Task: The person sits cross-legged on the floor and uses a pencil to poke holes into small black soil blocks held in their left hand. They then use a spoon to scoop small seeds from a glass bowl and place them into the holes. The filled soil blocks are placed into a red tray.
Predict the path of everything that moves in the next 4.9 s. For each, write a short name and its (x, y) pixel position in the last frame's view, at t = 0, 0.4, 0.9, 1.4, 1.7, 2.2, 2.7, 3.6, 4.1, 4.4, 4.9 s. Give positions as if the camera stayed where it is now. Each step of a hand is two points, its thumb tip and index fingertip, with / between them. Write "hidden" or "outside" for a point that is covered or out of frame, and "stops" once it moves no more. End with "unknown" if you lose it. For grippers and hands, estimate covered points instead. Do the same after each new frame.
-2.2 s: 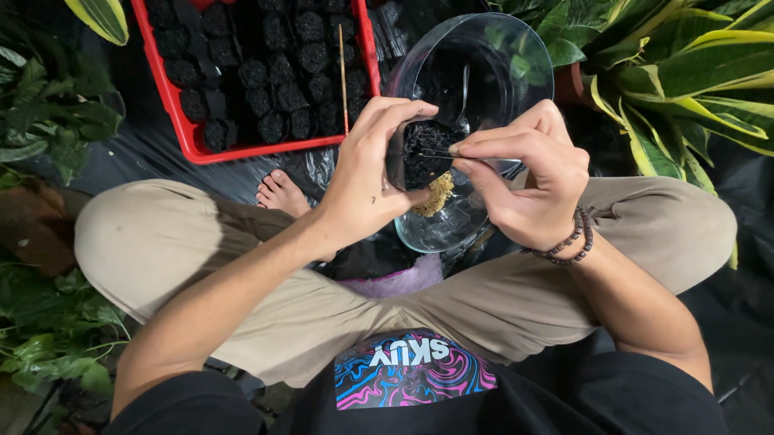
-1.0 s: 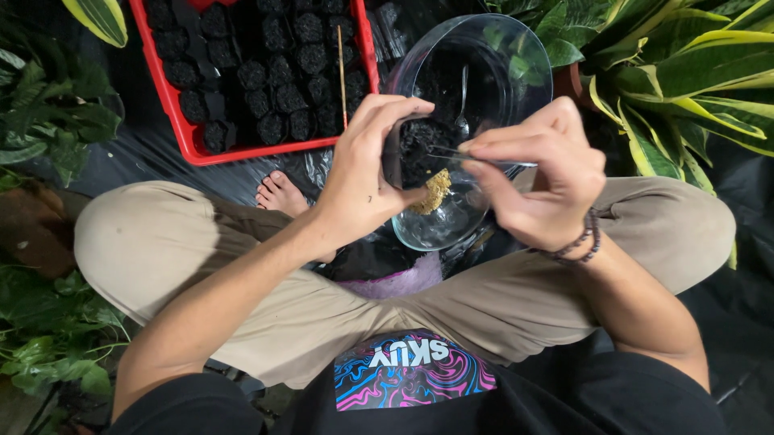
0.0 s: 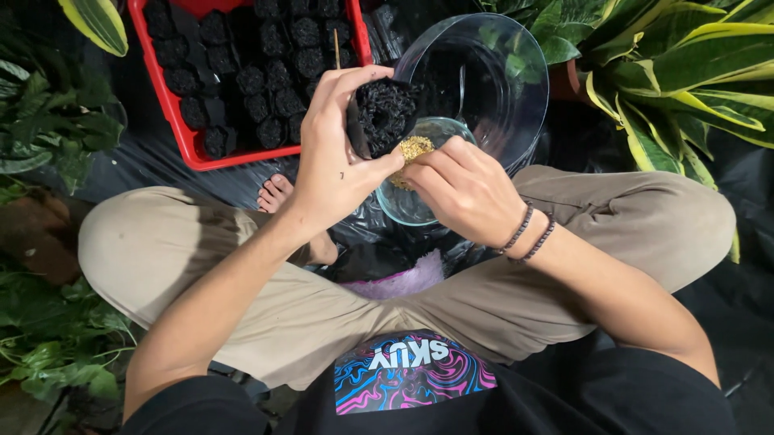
black soil-filled seedling bag: (383, 116) (380, 113) (382, 118) (345, 96) (335, 86) (323, 94) (337, 112) (265, 43) (229, 12) (207, 18) (195, 37)
small glass bowl of seeds: (421, 172) (421, 170) (415, 177) (396, 188) (355, 236) (379, 214) (373, 202) (379, 202) stops
wooden chopstick with red patterned end: (336, 51) (336, 51) (336, 51) (336, 51) (336, 51) (336, 51) (338, 74) (340, 110) (339, 99) (330, 76) outside
left hand: (396, 155)/(387, 74) (394, 150)/(386, 69) (395, 155)/(387, 77) (382, 122)/(345, 56) (366, 137)/(337, 55) (381, 145)/(320, 56) (387, 148)/(346, 61) (324, 98)/outside (301, 68)/outside (285, 53)/outside (274, 76)/outside
right hand: (410, 175)/(407, 171) (390, 209)/(427, 141) (399, 222)/(422, 113) (385, 225)/(407, 124) (368, 264)/(342, 197) (391, 225)/(364, 182) (389, 217)/(361, 176) (339, 155)/(356, 171) (351, 145)/(351, 158) (356, 122)/(348, 135) (612, 22)/(589, 10)

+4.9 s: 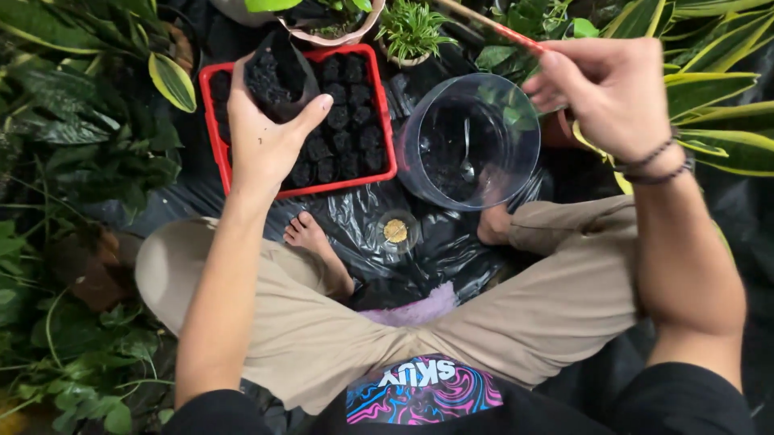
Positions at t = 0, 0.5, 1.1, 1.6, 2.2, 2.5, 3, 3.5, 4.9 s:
black soil-filled seedling bag: (278, 77) (350, 127) (386, 151) (389, 158) (388, 156) (387, 151) (389, 147) (394, 156) (397, 154)
wooden chopstick with red patterned end: (502, 30) (548, 75) (507, 108) (496, 107) (488, 110) (501, 112) (513, 103) (490, 119) (499, 111)
left hand: (323, 104)/(280, 55) (376, 153)/(348, 105) (398, 181)/(398, 124) (395, 186)/(400, 129) (394, 185)/(401, 127) (394, 180)/(394, 120) (401, 182)/(396, 113) (416, 197)/(401, 129) (415, 199)/(408, 125)
right hand: (549, 60)/(535, 55) (649, 36)/(641, 35) (601, 55)/(588, 58) (583, 54)/(571, 58) (567, 63)/(558, 67) (589, 55)/(575, 62) (596, 45)/(586, 53) (552, 73)/(552, 70) (547, 76)/(530, 85)

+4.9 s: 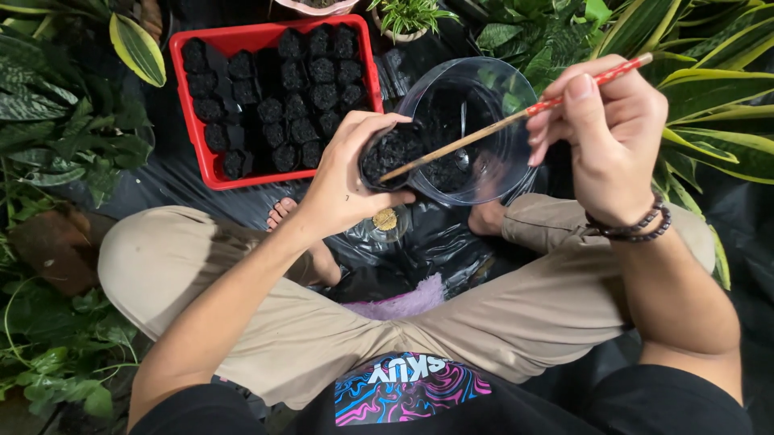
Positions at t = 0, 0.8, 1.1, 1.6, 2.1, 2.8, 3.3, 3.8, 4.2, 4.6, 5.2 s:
wooden chopstick with red patterned end: (515, 117) (529, 113) (525, 117) (529, 124) (525, 120) (527, 117) (528, 123) (548, 104) (538, 105) (525, 112) (525, 114)
left hand: (410, 205)/(407, 124) (407, 188)/(403, 118) (405, 192)/(401, 127) (409, 201)/(413, 123) (416, 206)/(405, 135) (414, 194)/(408, 132) (414, 205)/(408, 134) (406, 190)/(400, 128) (405, 191)/(402, 123) (403, 193)/(402, 134) (418, 206)/(410, 134)
right hand: (577, 80)/(553, 86) (589, 79)/(570, 80) (580, 79)/(566, 82) (589, 82)/(571, 86) (582, 78)/(562, 84) (582, 76)/(564, 81) (587, 82)/(570, 88) (623, 66)/(600, 70) (607, 63)/(584, 71) (581, 69)/(561, 78) (590, 73)/(569, 78)

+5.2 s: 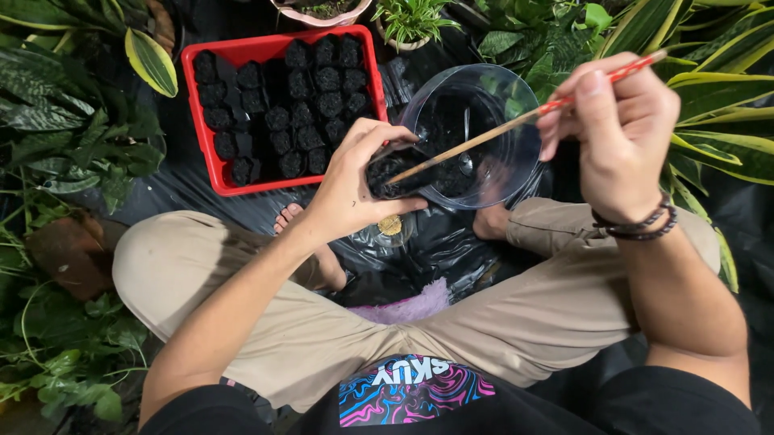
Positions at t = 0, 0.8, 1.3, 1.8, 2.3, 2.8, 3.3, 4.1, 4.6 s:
black soil-filled seedling bag: (398, 170) (392, 163) (392, 165) (392, 161) (394, 167) (392, 159) (389, 162) (390, 164) (374, 144)
wooden chopstick with red patterned end: (526, 118) (530, 108) (526, 106) (541, 104) (552, 101) (537, 116) (526, 122) (558, 104) (580, 83)
left hand: (422, 210)/(413, 139) (400, 194)/(406, 127) (414, 207)/(408, 134) (415, 202)/(396, 137) (411, 193)/(405, 137) (417, 196)/(404, 127) (407, 194)/(396, 132) (408, 195)/(405, 130) (395, 182)/(386, 108)
right hand: (589, 77)/(568, 82) (592, 73)/(572, 78) (592, 73)/(572, 78) (612, 73)/(589, 76) (622, 71)/(603, 73) (595, 83)/(578, 89) (581, 88)/(565, 94) (634, 59)/(604, 74) (682, 42)/(651, 52)

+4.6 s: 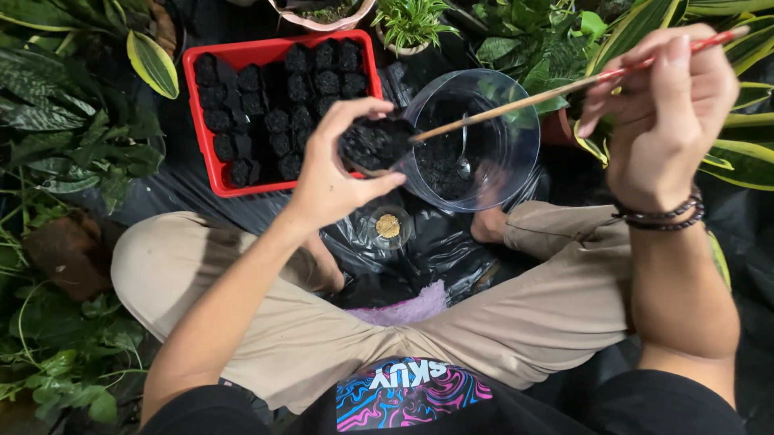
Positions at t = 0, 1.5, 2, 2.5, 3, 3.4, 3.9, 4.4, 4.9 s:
black soil-filled seedling bag: (376, 144) (310, 92) (326, 107) (303, 89) (299, 87) (303, 94) (192, 68) (227, 78) (242, 83)
wooden chopstick with red patterned end: (578, 85) (527, 80) (507, 96) (536, 72) (522, 80) (511, 85) (536, 63) (530, 85) (529, 90)
left hand: (396, 182)/(388, 108) (336, 131)/(318, 53) (357, 145)/(332, 74) (332, 126)/(304, 45) (327, 122)/(297, 45) (328, 129)/(314, 59) (232, 78)/(162, 19) (220, 55)/(190, 50) (247, 94)/(244, 59)
right hand: (678, 44)/(648, 54) (627, 73)/(599, 63) (594, 80)/(566, 74) (628, 58)/(595, 54) (615, 68)/(584, 62) (600, 73)/(570, 66) (647, 54)/(615, 47) (643, 71)/(611, 61) (624, 78)/(589, 71)

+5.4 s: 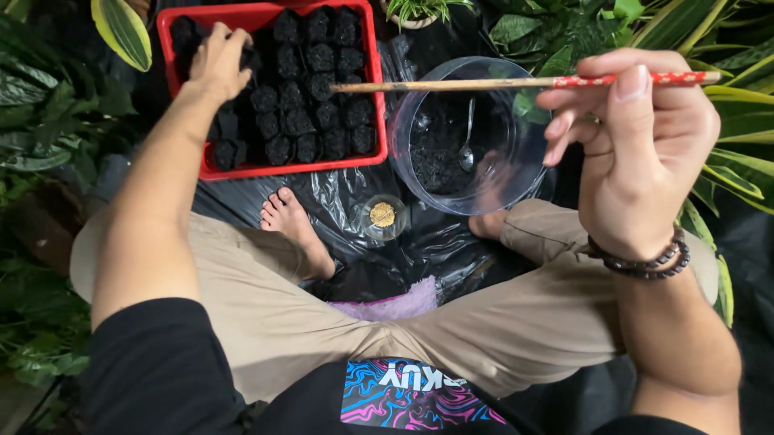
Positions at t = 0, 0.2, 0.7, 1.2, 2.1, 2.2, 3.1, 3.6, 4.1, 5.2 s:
black soil-filled seedling bag: (184, 33) (184, 33) (184, 33) (184, 33) hidden hidden (201, 37) (205, 34) (239, 51) hidden
wooden chopstick with red patterned end: (525, 82) (524, 78) (527, 75) (531, 76) (529, 60) (532, 56) (547, 66) (559, 59) (578, 87) (491, 150)
left hand: (239, 73)/(246, 41) (248, 76)/(257, 45) (251, 79)/(259, 49) (230, 64)/(250, 54) (218, 42)/(214, 61) (212, 47)/(201, 61) (199, 51)/(175, 42) (182, 29)/(187, 28) (215, 36)/(220, 38) (427, 144)/(421, 135)
right hand: (636, 75)/(600, 62) (635, 69)/(599, 59) (635, 69)/(600, 56) (638, 66)/(603, 57) (658, 49)/(623, 35) (662, 46)/(626, 33) (650, 54)/(620, 44) (658, 48)/(625, 40) (643, 44)/(611, 53) (422, 179)/(447, 101)

